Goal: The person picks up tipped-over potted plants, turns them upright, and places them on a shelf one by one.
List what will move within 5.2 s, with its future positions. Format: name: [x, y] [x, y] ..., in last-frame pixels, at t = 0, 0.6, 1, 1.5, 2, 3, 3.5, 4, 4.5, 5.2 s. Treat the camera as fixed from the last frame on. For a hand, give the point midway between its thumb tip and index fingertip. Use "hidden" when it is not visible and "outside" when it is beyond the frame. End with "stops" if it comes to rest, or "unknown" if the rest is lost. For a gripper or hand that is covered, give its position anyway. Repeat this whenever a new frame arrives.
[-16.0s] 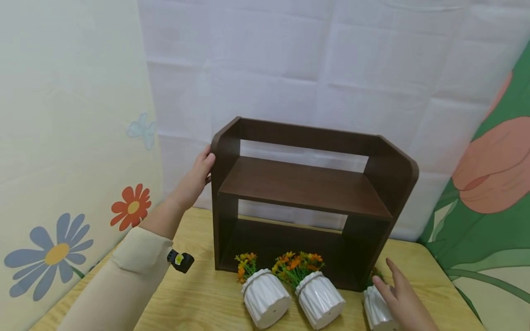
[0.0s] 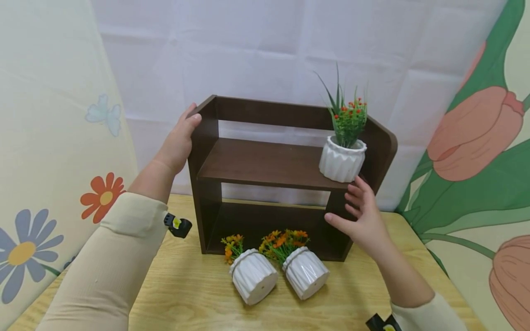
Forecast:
right hand: [334, 194] [323, 215] [315, 228] [304, 242] [297, 251] [288, 259] [288, 261] [290, 260] [293, 262] [295, 264]

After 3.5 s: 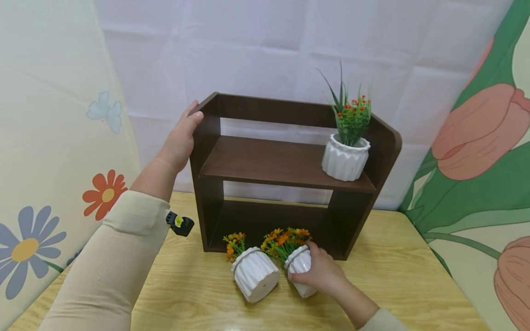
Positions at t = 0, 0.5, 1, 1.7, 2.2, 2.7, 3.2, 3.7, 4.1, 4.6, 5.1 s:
white pot with yellow and orange flowers: [300, 261] [300, 261] [303, 262] [304, 264] [303, 264] [304, 264] [306, 265] [309, 267] [311, 269] [314, 272] [317, 275]
right hand: [290, 260] [292, 259] [295, 261] [297, 263] [297, 262] [298, 265] [301, 267] [302, 271] [304, 273] [307, 276] [309, 280]

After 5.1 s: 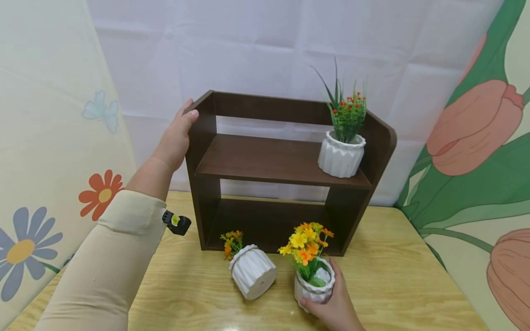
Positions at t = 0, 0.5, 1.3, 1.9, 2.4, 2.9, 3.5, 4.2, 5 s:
white pot with yellow and orange flowers: [314, 272] [315, 276] [316, 279] [316, 279] [317, 269] [320, 242] [319, 220] [312, 197] [302, 168]
right hand: [306, 277] [307, 280] [308, 283] [308, 284] [309, 273] [313, 247] [313, 226] [304, 203] [296, 171]

